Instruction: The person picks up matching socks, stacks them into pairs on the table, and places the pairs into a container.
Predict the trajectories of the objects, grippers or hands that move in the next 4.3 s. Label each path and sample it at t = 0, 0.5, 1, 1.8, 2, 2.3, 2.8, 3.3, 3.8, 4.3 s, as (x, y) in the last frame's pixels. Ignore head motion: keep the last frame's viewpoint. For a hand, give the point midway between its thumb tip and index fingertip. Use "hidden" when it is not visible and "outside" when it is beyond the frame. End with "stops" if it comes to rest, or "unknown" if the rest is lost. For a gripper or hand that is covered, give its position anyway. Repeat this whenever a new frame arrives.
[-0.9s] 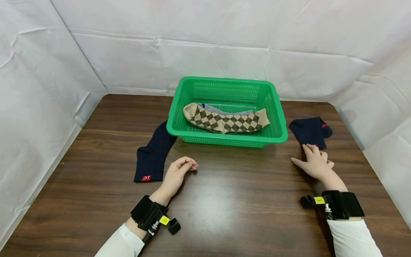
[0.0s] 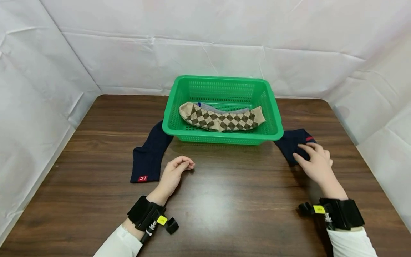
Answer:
navy sock with red marks: (293, 143) (289, 149) (260, 173) (220, 182) (215, 183) (219, 180) (215, 182) (214, 187) (214, 190) (215, 182)
left hand: (190, 163) (190, 163) (190, 163) (190, 163) (190, 163) (190, 163) (200, 168) (211, 171) (212, 173) (209, 173)
right hand: (296, 150) (292, 153) (264, 175) (225, 185) (220, 183) (230, 172) (223, 178) (219, 179) (218, 181) (226, 170)

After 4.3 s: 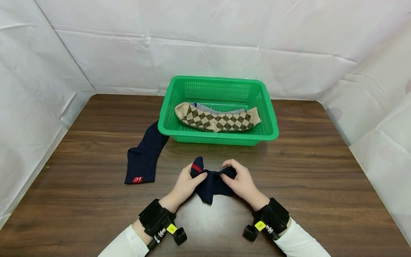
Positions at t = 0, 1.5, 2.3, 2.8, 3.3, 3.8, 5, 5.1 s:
navy sock with red marks: (211, 183) (221, 166) (222, 164) (222, 162) (221, 157) stops
navy sock with red marks: (145, 153) (145, 153) (145, 153) (145, 153) (145, 153) (145, 153) (166, 176) (170, 179)
left hand: (205, 173) (188, 155) (183, 152) (190, 162) (188, 156) (183, 152) (163, 179) (167, 183)
right hand: (222, 171) (250, 159) (253, 155) (245, 167) (246, 164) (253, 155) (250, 160) (250, 160)

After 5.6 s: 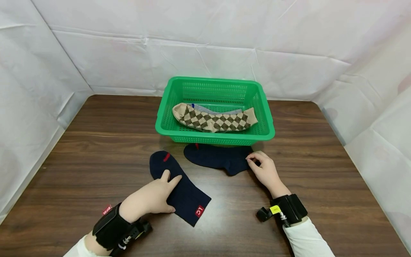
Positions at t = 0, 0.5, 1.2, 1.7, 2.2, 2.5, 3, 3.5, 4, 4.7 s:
navy sock with red marks: (180, 189) (194, 196) (199, 194) (202, 196) (216, 189) (221, 190) (223, 189) (223, 189) (224, 184) (223, 168)
left hand: (177, 195) (193, 201) (176, 165) (176, 174) (182, 179) (184, 179) (184, 175) (185, 180) (185, 174) (181, 163)
right hand: (247, 160) (246, 162) (225, 195) (231, 203) (241, 179) (243, 178) (252, 175) (253, 186) (254, 178) (257, 162)

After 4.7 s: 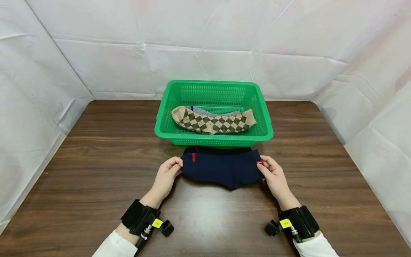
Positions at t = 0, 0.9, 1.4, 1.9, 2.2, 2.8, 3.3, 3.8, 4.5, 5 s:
navy sock with red marks: (222, 169) (221, 157) (221, 159) (221, 159) (221, 163) (221, 172) (221, 173) (221, 171) (219, 173) (219, 174)
left hand: (181, 165) (184, 154) (184, 152) (185, 153) (186, 155) (184, 163) (186, 164) (186, 162) (183, 161) (187, 160)

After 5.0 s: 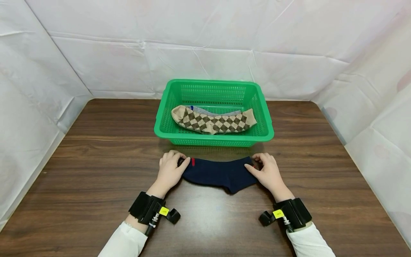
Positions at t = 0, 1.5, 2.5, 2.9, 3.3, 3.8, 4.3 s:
left hand: (187, 160) (190, 166) (186, 156) (183, 153) (182, 153) (181, 153) (176, 153)

